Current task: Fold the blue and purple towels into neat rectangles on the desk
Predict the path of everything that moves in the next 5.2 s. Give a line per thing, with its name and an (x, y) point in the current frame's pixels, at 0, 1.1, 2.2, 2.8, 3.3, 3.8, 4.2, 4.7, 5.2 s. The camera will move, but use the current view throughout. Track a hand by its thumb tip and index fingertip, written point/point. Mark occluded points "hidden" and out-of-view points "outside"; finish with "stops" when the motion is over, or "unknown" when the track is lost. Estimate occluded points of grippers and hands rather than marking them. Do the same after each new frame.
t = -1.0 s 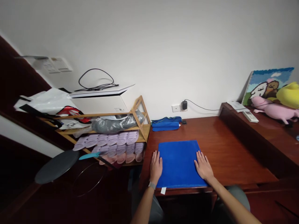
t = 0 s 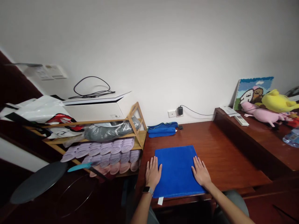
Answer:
left hand: (161, 164)/(158, 156) (164, 162)/(161, 154) (183, 155)/(183, 148) (163, 154)/(160, 148) (163, 154)/(160, 148) (186, 155)/(186, 148) (161, 155)/(160, 149) (161, 155)/(160, 149) (169, 156)/(168, 149)
right hand: (192, 166)/(193, 158) (192, 163)/(192, 155) (189, 152)/(190, 146) unknown

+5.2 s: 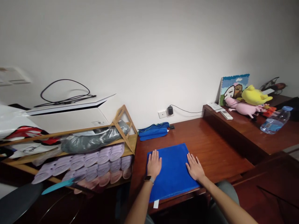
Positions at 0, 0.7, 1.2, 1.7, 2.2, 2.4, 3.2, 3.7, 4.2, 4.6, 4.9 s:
left hand: (163, 158)/(161, 150) (156, 170)/(151, 162) (156, 170)/(151, 162) (165, 169)/(163, 160) (163, 174)/(160, 164) (154, 176)/(150, 167) (154, 177)/(150, 167) (155, 173)/(152, 163) (176, 154)/(174, 147) (153, 158)/(149, 152) (153, 158)/(150, 152)

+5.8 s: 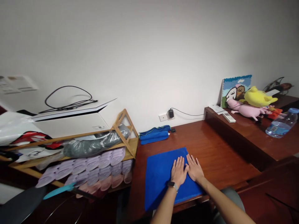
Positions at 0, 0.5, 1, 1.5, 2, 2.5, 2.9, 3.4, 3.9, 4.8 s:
blue towel folded into a square: (171, 177) (171, 177) (171, 177) (171, 177) (171, 177) (183, 181) (184, 170) (196, 134) (195, 129) (198, 132)
long blue towel with white tag: (154, 137) (154, 137) (154, 137) (154, 137) (154, 137) (154, 137) (154, 137) (154, 137) (154, 137) (160, 167)
left hand: (186, 166)/(183, 157) (157, 170)/(154, 162) (162, 170)/(160, 161) (165, 184)/(161, 174) (157, 186)/(154, 176) (145, 170)/(144, 164) (144, 169)/(144, 164) unknown
right hand: (187, 164)/(187, 156) (187, 164)/(188, 156) (190, 178)/(190, 167) (190, 178)/(191, 167) (191, 179)/(190, 168) (195, 175)/(194, 165) (177, 165)/(179, 156) (189, 135)/(191, 131) (192, 131)/(192, 127) (165, 183)/(159, 177)

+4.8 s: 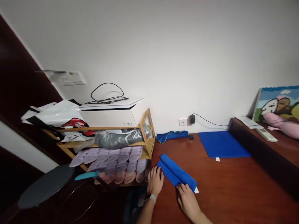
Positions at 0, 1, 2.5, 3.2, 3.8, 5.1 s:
long blue towel with white tag: (177, 174) (212, 201) (210, 173) (203, 184) (207, 197) hidden
left hand: (160, 172)/(160, 167) (197, 161)/(195, 160) (150, 136)/(149, 136) (152, 198)/(153, 200) (147, 223)/outside unknown
right hand: (182, 193)/(175, 185) (215, 200)/(214, 191) (285, 151)/(279, 149) (272, 213)/(263, 206) outside (239, 182)/(237, 173)

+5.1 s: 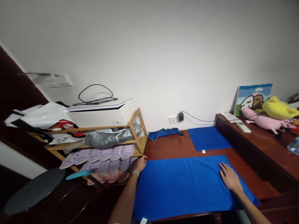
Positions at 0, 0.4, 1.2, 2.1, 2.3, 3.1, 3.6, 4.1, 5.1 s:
right hand: (220, 170)/(219, 163) (220, 169)/(220, 163) (189, 163)/(190, 156) (216, 155)/(218, 150) (211, 155)/(214, 149) (214, 159)/(215, 154) (222, 160)/(224, 154) (177, 162)/(176, 154) (220, 159)/(222, 153)

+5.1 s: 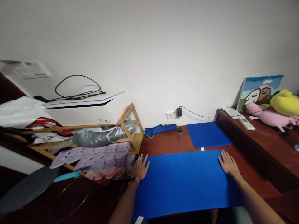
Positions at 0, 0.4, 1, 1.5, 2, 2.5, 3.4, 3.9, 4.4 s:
left hand: (148, 162)/(147, 155) (149, 162)/(147, 155) (149, 162)/(147, 154) (148, 161)/(147, 154) (151, 177)/(153, 167) (148, 185)/(150, 174) (144, 191)/(145, 178) (149, 167)/(147, 159) (149, 167)/(147, 158)
right hand: (218, 157)/(221, 151) (203, 153)/(205, 147) (193, 159)/(194, 152) (219, 155)/(221, 149) (176, 173)/(176, 162) (167, 183)/(168, 171) (236, 179)/(236, 169) (183, 164)/(184, 155) (183, 161)/(183, 152)

